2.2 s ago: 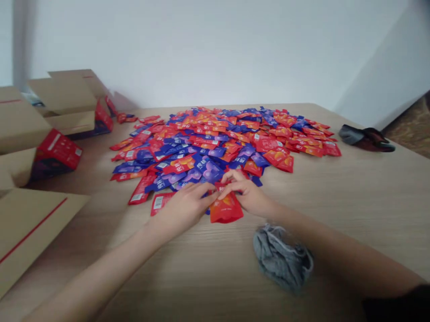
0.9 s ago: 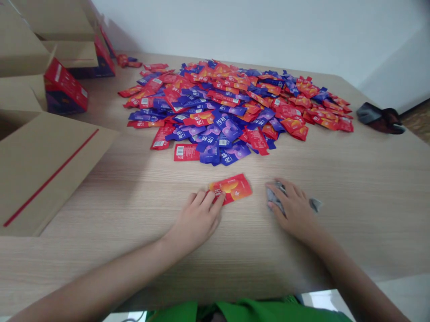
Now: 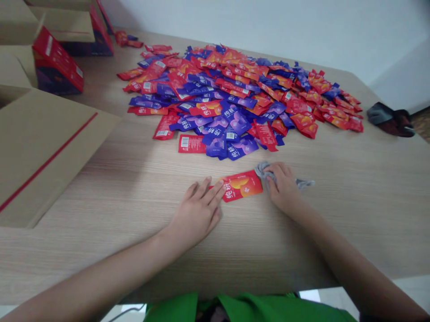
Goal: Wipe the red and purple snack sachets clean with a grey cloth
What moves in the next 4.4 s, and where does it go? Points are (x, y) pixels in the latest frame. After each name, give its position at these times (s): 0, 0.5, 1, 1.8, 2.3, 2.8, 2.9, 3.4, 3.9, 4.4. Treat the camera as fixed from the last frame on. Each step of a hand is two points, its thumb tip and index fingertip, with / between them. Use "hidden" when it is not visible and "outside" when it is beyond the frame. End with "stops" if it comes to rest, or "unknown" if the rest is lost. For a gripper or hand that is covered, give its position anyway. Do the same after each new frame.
grey cloth: (274, 175) (269, 176) (260, 176) (279, 183) (278, 186) (278, 176) (282, 176) (293, 170) (244, 173) (271, 176)
red snack sachet: (240, 186) (241, 187) (238, 187) (244, 187) (242, 181) (244, 182) (243, 180) (248, 183) (238, 191) (245, 190)
left hand: (219, 208)/(226, 190) (220, 206)/(228, 189) (222, 208)/(227, 189) (223, 207)/(226, 188) (220, 205)/(228, 189) (222, 202)/(226, 184) (227, 196)/(226, 179) (230, 173)/(226, 175) (221, 206)/(224, 191) (218, 206)/(224, 191)
right hand: (267, 176)/(260, 170) (258, 179)/(252, 176) (247, 183)/(241, 173) (271, 183)/(263, 178) (269, 192)/(259, 190) (267, 178)/(259, 172) (276, 175)/(270, 170) (292, 173)/(286, 170) (246, 181)/(238, 174) (266, 182)/(259, 177)

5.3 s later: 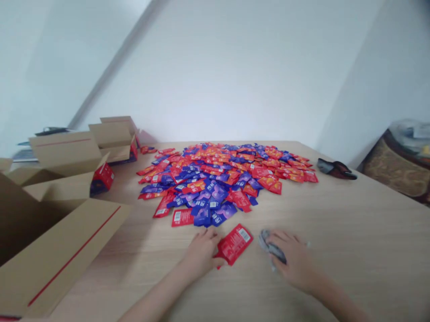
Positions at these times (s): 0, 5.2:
grey cloth: (273, 247) (324, 267)
pile of red and purple sachets: (222, 174) (221, 201)
left hand: (224, 263)/(223, 243) (210, 199)/(212, 192)

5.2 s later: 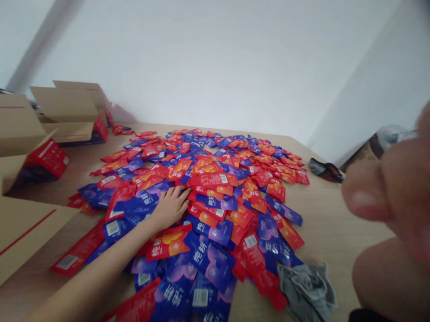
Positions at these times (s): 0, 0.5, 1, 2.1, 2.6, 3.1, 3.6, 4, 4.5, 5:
grey cloth: (306, 290) (306, 290) (306, 290) (306, 290) (306, 290) (297, 282) (228, 306) (272, 302) (257, 245) (241, 207)
purple snack sachet: hidden hidden hidden hidden hidden outside outside (232, 308) stops
red snack sachet: hidden hidden hidden hidden hidden (207, 261) (207, 261) (212, 251) (206, 220) (205, 192)
pile of red and purple sachets: (202, 201) (196, 215) (198, 196) (205, 189) (204, 201) (200, 200) (200, 200) (200, 200) (202, 188) (199, 174)
left hand: (188, 200)/(193, 190) (191, 275)/(197, 237) (192, 270)/(206, 249) (190, 235)/(198, 220) (194, 265)/(201, 263) outside outside (212, 287)/(215, 257) (205, 234)/(206, 211) (205, 201)/(205, 184)

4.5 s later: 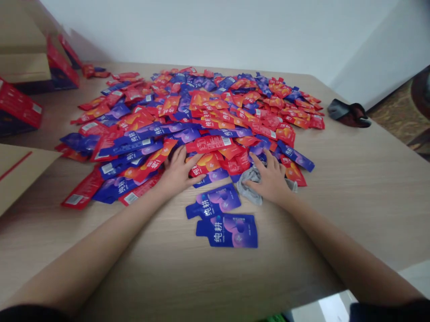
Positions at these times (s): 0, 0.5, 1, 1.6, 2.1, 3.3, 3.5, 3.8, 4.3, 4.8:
grey cloth: (257, 185) (242, 155) (263, 170) (260, 181) (252, 203) (266, 208) (242, 221) (264, 214) (262, 221) (266, 210)
purple snack sachet: (230, 231) (230, 231) (230, 231) (230, 231) (237, 230) (235, 224) (242, 221) (236, 222) (237, 218) (237, 217)
purple snack sachet: (216, 202) (216, 202) (224, 201) (217, 166) (216, 175) stops
red snack sachet: (205, 165) (203, 139) (207, 172) (174, 162) (178, 170) stops
pile of red and purple sachets: (195, 125) (193, 114) (188, 122) stops
left hand: (204, 177)/(204, 157) (203, 148)/(202, 130) (215, 196)/(222, 187) (208, 170)/(214, 160) (215, 244)/(224, 226) (212, 252)/(219, 232) (212, 252)/(218, 234) (212, 250)/(218, 232) (212, 248)/(220, 230) (228, 229)/(221, 207)
right hand: (246, 181)/(252, 156) (234, 152)/(240, 132) (273, 168)/(272, 158) (269, 175)/(262, 165) (258, 213)/(246, 203) (255, 213)/(252, 205) (226, 230)/(222, 220) (256, 224)/(253, 217) (249, 231)/(245, 226) (264, 221)/(260, 214)

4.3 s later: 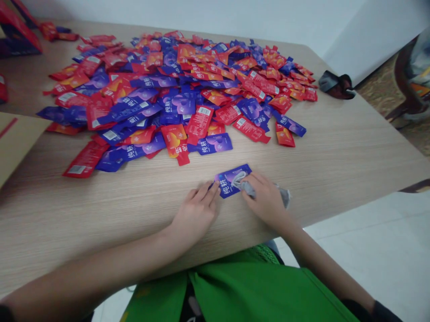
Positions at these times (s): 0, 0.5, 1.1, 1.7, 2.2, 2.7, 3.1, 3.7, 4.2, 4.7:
grey cloth: (254, 188) (257, 178) (253, 172) (258, 170) (257, 175) (245, 175) (259, 162) (252, 169) stops
purple snack sachet: (233, 181) (233, 180) (230, 174) (230, 174) (228, 174) (227, 169) (227, 167) (221, 135) (179, 34) (183, 48)
left hand: (213, 205)/(219, 191) (226, 189)/(219, 173) (218, 201)/(220, 184) (212, 199)/(216, 183) (212, 196)/(216, 183) (213, 196)/(216, 184) (213, 174)/(211, 173) (207, 143)/(215, 135) (172, 48)/(180, 41) (177, 60)/(179, 52)
right hand: (244, 190)/(240, 186) (257, 178)/(254, 173) (252, 172)/(248, 166) (254, 166)/(247, 163) (247, 177)/(239, 175) (240, 177)/(231, 174) (253, 163)/(253, 152) (229, 134)/(222, 132) (188, 43)/(178, 43) (197, 54)/(186, 50)

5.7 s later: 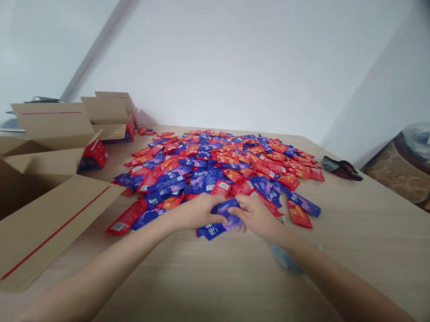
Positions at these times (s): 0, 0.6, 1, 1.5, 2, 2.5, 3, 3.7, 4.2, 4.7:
grey cloth: (286, 258) (293, 237) (275, 233) (280, 246) (260, 247) (248, 257) (264, 245) (243, 250) (273, 237) (282, 243)
purple snack sachet: (227, 213) (242, 260) (243, 259) (243, 261) (235, 265) (242, 257) (238, 259) (245, 249) (246, 252) (249, 246)
left hand: (225, 220)/(226, 213) (220, 295)/(227, 263) (225, 300)/(231, 268) (221, 295)/(230, 269) (224, 298)/(230, 272) (223, 295)/(228, 275) (220, 295)/(229, 270) (222, 292)/(229, 270) (239, 265)/(231, 244) (236, 279)/(238, 255)
right hand: (230, 210)/(231, 214) (279, 244)/(274, 227) (265, 240)/(255, 228) (269, 252)/(258, 242) (251, 262)/(241, 251) (241, 275)/(230, 268) (256, 261)/(246, 251) (240, 262)/(227, 256) (277, 249)/(269, 240) (286, 250)/(280, 239)

